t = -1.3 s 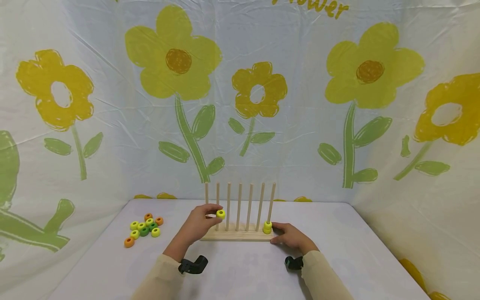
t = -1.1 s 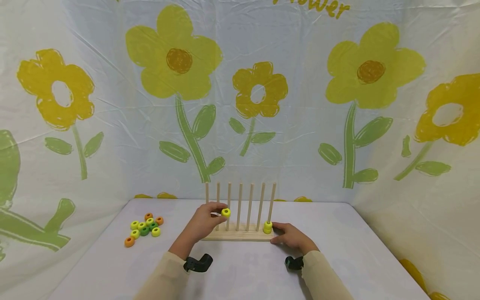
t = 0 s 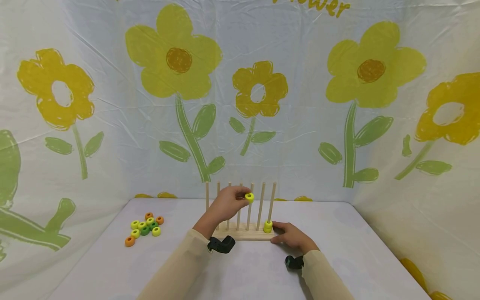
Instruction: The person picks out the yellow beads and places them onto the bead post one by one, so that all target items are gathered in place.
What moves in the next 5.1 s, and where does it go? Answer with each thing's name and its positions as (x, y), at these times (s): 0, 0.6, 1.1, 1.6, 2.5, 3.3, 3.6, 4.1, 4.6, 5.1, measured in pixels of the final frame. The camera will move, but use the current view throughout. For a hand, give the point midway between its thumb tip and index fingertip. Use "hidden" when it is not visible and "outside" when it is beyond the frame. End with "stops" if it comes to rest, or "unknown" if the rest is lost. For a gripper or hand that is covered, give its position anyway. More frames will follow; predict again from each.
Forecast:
yellow bead: (250, 197) (260, 189) (266, 183) (269, 178) (274, 179) (269, 220) stops
left hand: (252, 197) (263, 189) (268, 183) (272, 177) (276, 179) (277, 181) (276, 179) (261, 177) (242, 177) (224, 179)

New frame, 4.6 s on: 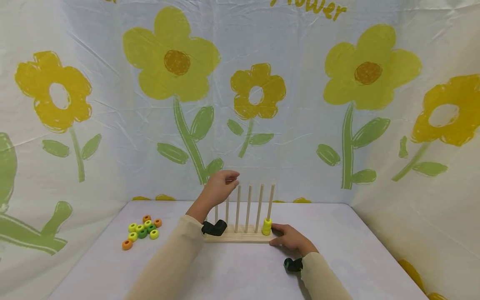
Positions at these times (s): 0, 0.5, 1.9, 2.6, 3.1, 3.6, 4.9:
left hand: (241, 179) (222, 181) (177, 209) (162, 225) (155, 231) (155, 234) (160, 232)

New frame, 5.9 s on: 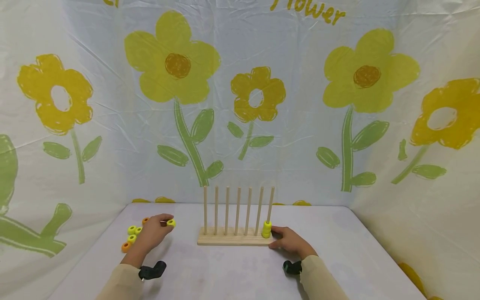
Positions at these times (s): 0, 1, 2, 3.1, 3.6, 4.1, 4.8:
yellow bead: (172, 223) (183, 218) (199, 205) (227, 196) (238, 192) (252, 190) (263, 185)
left hand: (173, 224) (184, 220) (201, 206) (229, 196) (241, 193) (255, 190) (266, 185)

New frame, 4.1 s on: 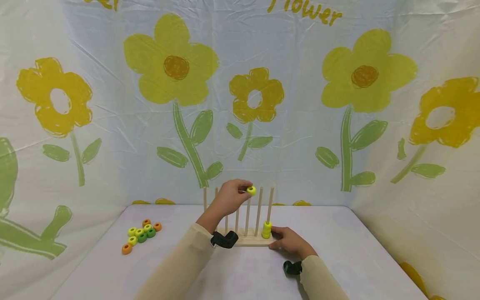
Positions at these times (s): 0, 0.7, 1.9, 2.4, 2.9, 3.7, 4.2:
yellow bead: (251, 191) (262, 185) (272, 183) (273, 185) (268, 221) stops
left hand: (254, 190) (265, 185) (275, 183) (276, 184) (275, 185) (256, 185) (236, 186)

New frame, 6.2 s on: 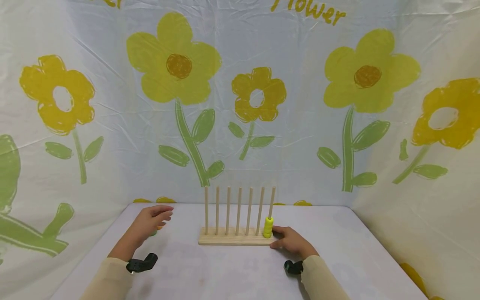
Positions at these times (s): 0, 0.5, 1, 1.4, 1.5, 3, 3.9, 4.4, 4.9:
yellow bead: hidden hidden hidden hidden hidden hidden (148, 220) (155, 212) (171, 205)
left hand: (172, 211) (162, 210) (150, 219) (140, 229) (138, 231) unknown

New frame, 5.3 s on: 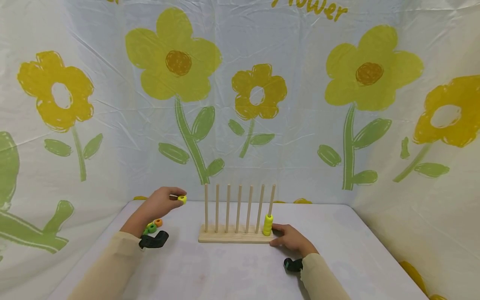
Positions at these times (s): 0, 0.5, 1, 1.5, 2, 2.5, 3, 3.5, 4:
yellow bead: (182, 198) (198, 197) (212, 197) (226, 196) (240, 193) (252, 191) (263, 185) (271, 183) (274, 183)
left hand: (185, 200) (199, 198) (214, 197) (228, 196) (243, 194) (255, 190) (266, 185) (274, 183) (276, 182)

